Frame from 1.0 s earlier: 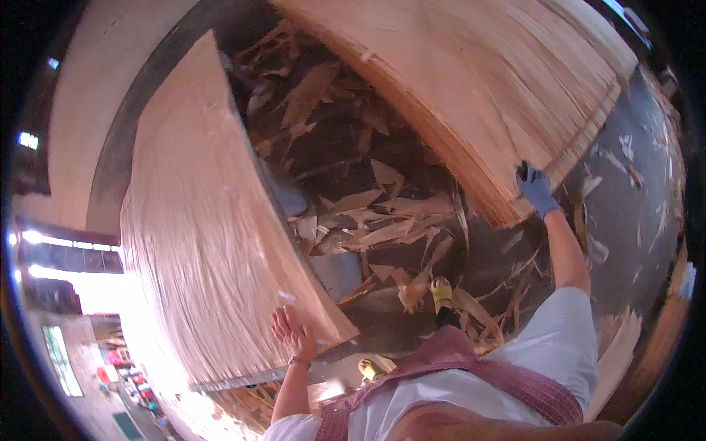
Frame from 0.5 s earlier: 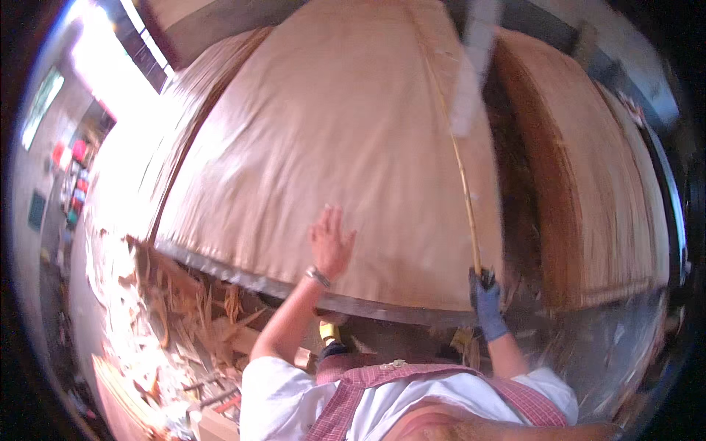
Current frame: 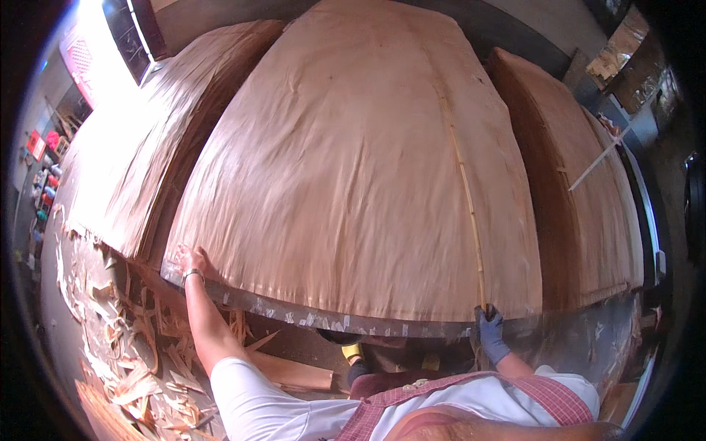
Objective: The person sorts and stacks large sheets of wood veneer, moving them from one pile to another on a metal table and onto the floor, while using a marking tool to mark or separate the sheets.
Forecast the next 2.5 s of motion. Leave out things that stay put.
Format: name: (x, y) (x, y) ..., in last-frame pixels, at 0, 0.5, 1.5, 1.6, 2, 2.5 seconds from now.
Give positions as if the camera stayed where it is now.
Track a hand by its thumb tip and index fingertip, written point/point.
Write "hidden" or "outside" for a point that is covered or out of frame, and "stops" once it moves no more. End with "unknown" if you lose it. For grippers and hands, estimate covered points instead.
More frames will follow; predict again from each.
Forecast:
large wood veneer sheet: (353, 171) (404, 170) (468, 177) (476, 182) (541, 192) (577, 196)
long thin bamboo stick: (463, 180) (423, 174) hidden hidden hidden hidden
left hand: (199, 249)/(181, 242) (400, 199)/(396, 196) (583, 272)/(574, 278) (576, 289)/(569, 297) (540, 306)/(539, 309) (553, 262)/(552, 263)
right hand: (480, 313)/(484, 311) (451, 315)/(453, 309) (552, 275)/(548, 278) (568, 279)/(563, 282) (618, 280)/(614, 280) (640, 265)/(637, 267)

